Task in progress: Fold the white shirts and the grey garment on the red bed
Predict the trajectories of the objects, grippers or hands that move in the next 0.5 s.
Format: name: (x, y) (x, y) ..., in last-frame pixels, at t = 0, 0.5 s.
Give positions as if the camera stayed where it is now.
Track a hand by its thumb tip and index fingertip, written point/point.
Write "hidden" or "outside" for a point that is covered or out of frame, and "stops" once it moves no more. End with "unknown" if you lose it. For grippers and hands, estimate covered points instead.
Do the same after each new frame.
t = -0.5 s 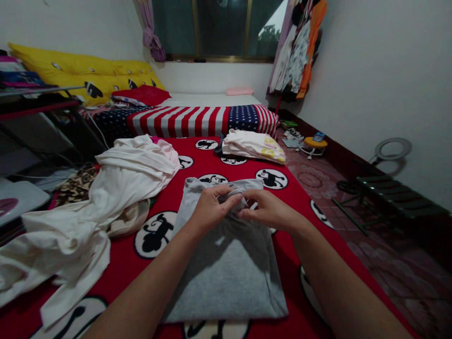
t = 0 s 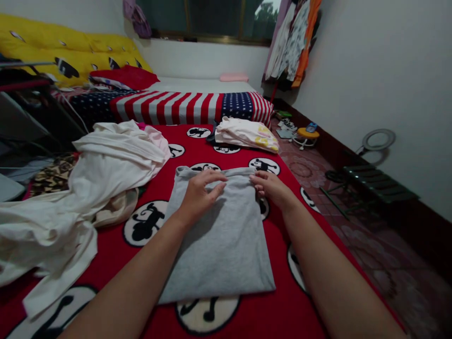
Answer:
left hand: (226, 183)/(230, 181) (253, 232)/(256, 226)
right hand: (248, 179)/(249, 178) (251, 170)/(253, 173)

